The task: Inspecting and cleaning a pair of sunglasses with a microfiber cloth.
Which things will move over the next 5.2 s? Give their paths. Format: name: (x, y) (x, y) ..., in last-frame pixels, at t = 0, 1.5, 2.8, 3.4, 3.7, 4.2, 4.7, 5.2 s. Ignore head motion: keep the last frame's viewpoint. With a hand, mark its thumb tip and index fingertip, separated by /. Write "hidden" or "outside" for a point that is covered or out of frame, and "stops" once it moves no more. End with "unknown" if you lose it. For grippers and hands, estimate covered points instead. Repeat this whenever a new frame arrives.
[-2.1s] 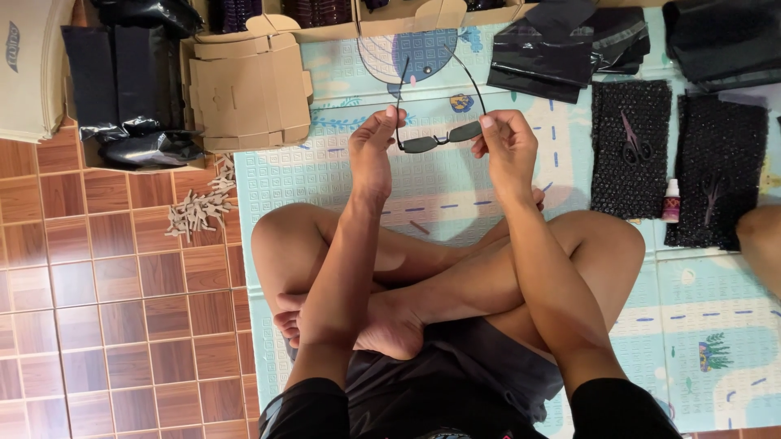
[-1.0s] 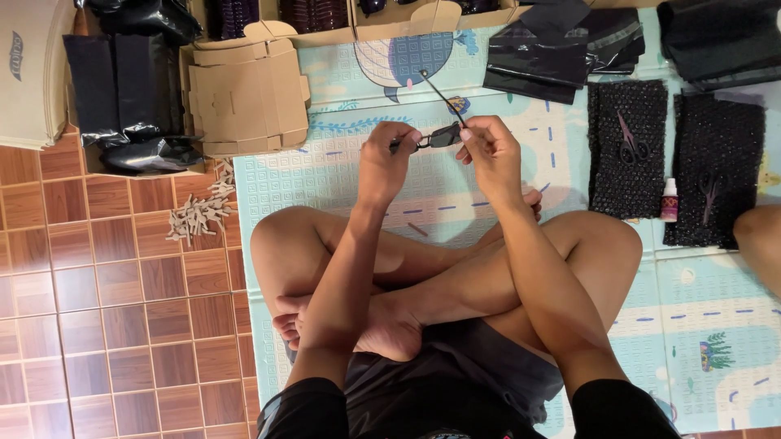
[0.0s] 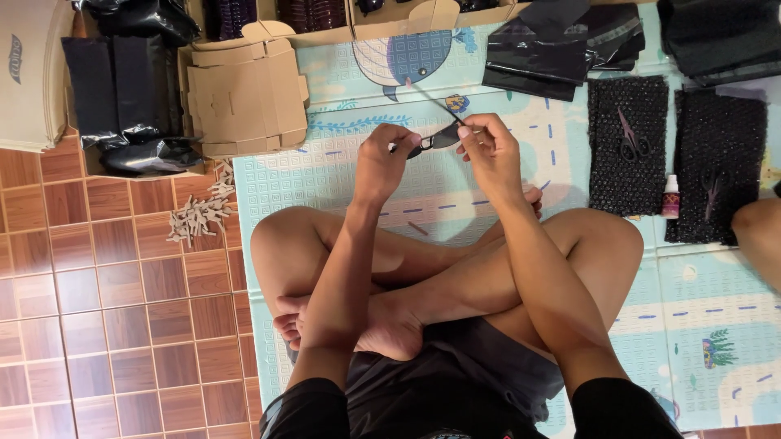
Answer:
black sunglasses: (427, 141) (446, 125) (443, 126) (441, 126) (425, 130) (427, 122) (400, 103) (419, 112)
left hand: (419, 136)/(412, 142) (404, 119)/(415, 100) (410, 123)/(414, 108) (426, 133)/(413, 109) (431, 137)/(379, 92) (444, 146)/(402, 89) (408, 126)/(402, 83) (455, 167)/(466, 138)
right hand: (463, 130)/(463, 128) (460, 128)/(478, 100) (493, 121)/(479, 116) (490, 121)/(478, 119) (466, 130)/(458, 127) (460, 130)/(456, 134) (484, 120)/(475, 118) (490, 108)/(488, 101)

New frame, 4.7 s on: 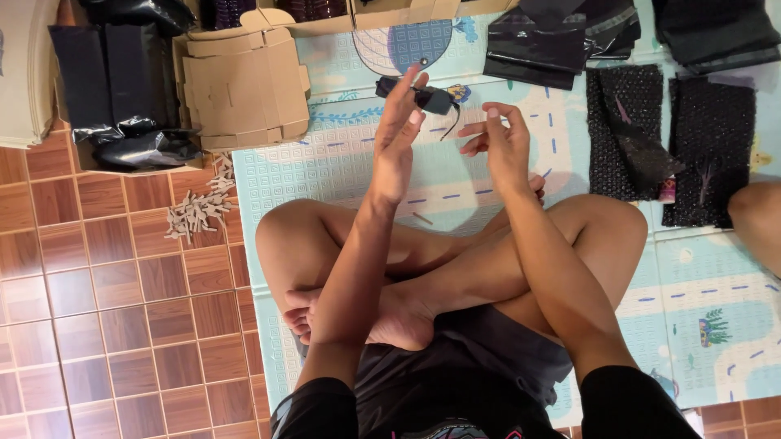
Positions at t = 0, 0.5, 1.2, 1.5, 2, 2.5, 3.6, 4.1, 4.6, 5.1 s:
black sunglasses: (414, 94) (435, 102) (408, 80) (409, 80) (403, 110) (412, 125) (441, 125) (429, 135) (446, 132) (452, 148)
black microfiber cloth: (552, 9) (552, 9) outside outside (504, 73) (478, 107) (447, 109) (464, 111) (451, 121) (460, 127)
left hand: (422, 117)/(415, 73) (473, 159)/(484, 129) (442, 137)/(450, 99) (440, 123)/(442, 91) (412, 111)/(423, 113) (412, 107)/(399, 97) (440, 132)/(431, 111) (426, 118)/(437, 130) (443, 139)/(444, 142) (438, 122)/(425, 127)
right hand: (495, 111)/(485, 108) (498, 98)/(495, 91) (538, 20)/(537, 13) outside (519, 69)/(520, 74) (495, 104)/(495, 106) (452, 129)/(452, 123) (464, 117)/(467, 110) (452, 124)/(457, 123) (476, 111)/(477, 117)

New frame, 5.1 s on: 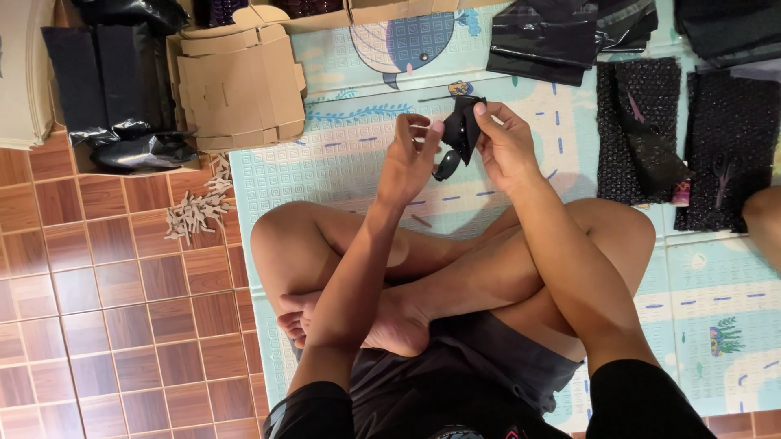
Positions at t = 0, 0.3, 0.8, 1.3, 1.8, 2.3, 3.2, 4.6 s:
left hand: (438, 120)/(426, 125) (468, 140)/(452, 139) (457, 141)/(455, 142) (454, 143)/(433, 114) (457, 133)/(445, 127) (445, 126)/(443, 133) (394, 105)/(438, 126) (447, 132)/(444, 134)
right hand: (479, 109)/(480, 114) (462, 122)/(472, 110) (459, 121)/(472, 108) (470, 118)/(473, 112) (462, 121)/(469, 122) (446, 130)/(450, 123) (454, 126)/(454, 122) (455, 128)/(457, 124)

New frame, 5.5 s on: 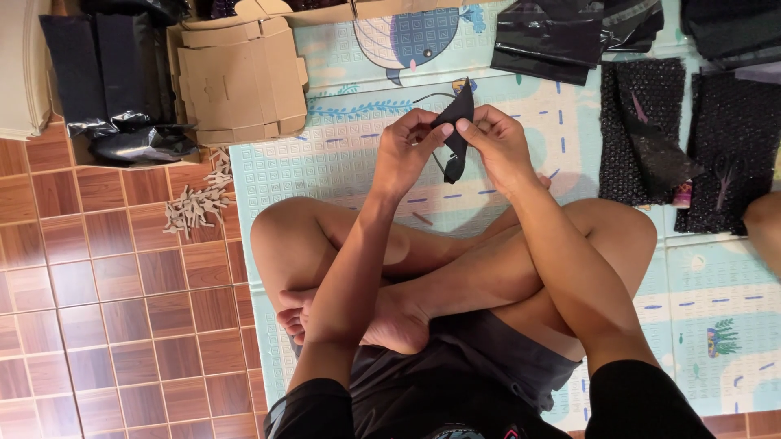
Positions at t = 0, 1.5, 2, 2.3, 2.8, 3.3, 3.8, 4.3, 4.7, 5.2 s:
black sunglasses: (455, 152) (453, 153) (430, 135) (457, 156) (457, 152) (457, 143) (453, 149) (455, 146) (464, 141) (451, 153)
black microfiber cloth: (456, 115) (454, 117) (415, 100) (454, 117) (457, 116) (458, 112) (461, 115) (465, 114) (480, 110) (462, 109)
left hand: (451, 127)/(446, 129) (446, 128)/(445, 129) (407, 103)/(410, 105) (447, 127)/(445, 127) (442, 123)/(445, 125) (449, 128)/(441, 120) (444, 128)/(442, 123) (448, 126)/(443, 125) (466, 148)/(460, 127) (451, 128)/(449, 139)
right hand: (459, 123)/(462, 124) (455, 127)/(460, 126) (457, 124)/(459, 126) (457, 128)/(460, 129) (461, 124)/(464, 132) (459, 126)/(463, 130) (445, 131)/(456, 129) (452, 128)/(456, 128) (473, 114)/(476, 114) (458, 117)/(458, 115)

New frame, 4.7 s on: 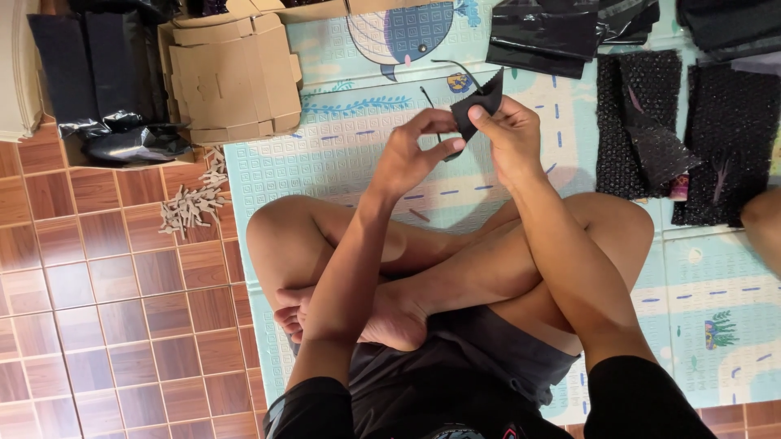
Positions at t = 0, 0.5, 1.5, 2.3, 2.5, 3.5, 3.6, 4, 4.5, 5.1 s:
black sunglasses: (461, 137) (448, 148) (473, 122) (478, 127) (478, 125) (472, 128) (463, 128) (444, 164) (444, 173) (451, 148)
black microfiber cloth: (477, 105) (459, 104) (504, 88) (499, 94) (502, 94) (495, 98) (490, 100) (451, 128) (441, 141) (436, 122)
left hand: (463, 144)/(457, 122) (449, 123)/(446, 134) (462, 141)/(457, 146) (468, 144)/(463, 152) (465, 144)/(460, 150) (455, 146)/(453, 144) (460, 142)/(455, 122) (452, 121)/(444, 125) (446, 124)/(438, 107) (404, 97)/(405, 103)
right hand: (470, 108)/(473, 108) (455, 112)/(456, 110) (495, 91)/(496, 90) (506, 88)/(497, 102) (504, 92)/(499, 100) (494, 89)/(486, 102) (494, 90)/(483, 102) (448, 126)/(441, 134) (441, 150)/(437, 152) (444, 132)/(444, 137)

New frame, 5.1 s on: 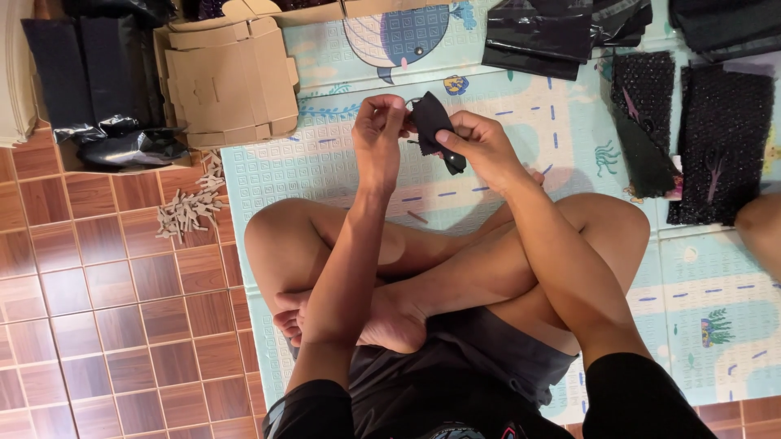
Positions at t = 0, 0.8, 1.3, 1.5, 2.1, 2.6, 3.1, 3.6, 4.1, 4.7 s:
black sunglasses: (445, 149) (436, 142) (427, 143) (433, 155) (433, 148) (439, 151) (439, 153) (443, 148) (444, 145) (448, 138)
black microfiber cloth: (431, 123) (433, 124) (429, 127) (441, 128) (443, 125) (444, 125) (445, 121) (445, 118) (444, 114) (437, 104)
left hand: (399, 99)/(400, 105) (437, 129)/(433, 120) (433, 134)/(428, 122) (440, 135)/(435, 130) (437, 132)/(432, 129) (418, 110)/(427, 113) (439, 134)/(434, 135) (439, 134)/(435, 132) (439, 131)/(434, 130) (427, 122)/(432, 118)
right hand: (438, 133)/(439, 139) (439, 136)/(438, 137) (446, 126)/(445, 124) (455, 117)/(453, 124) (456, 115)/(455, 120) (450, 123)/(455, 125) (448, 127)/(453, 127) (444, 128)/(450, 129) (444, 126)/(449, 129) (450, 119)/(448, 125)

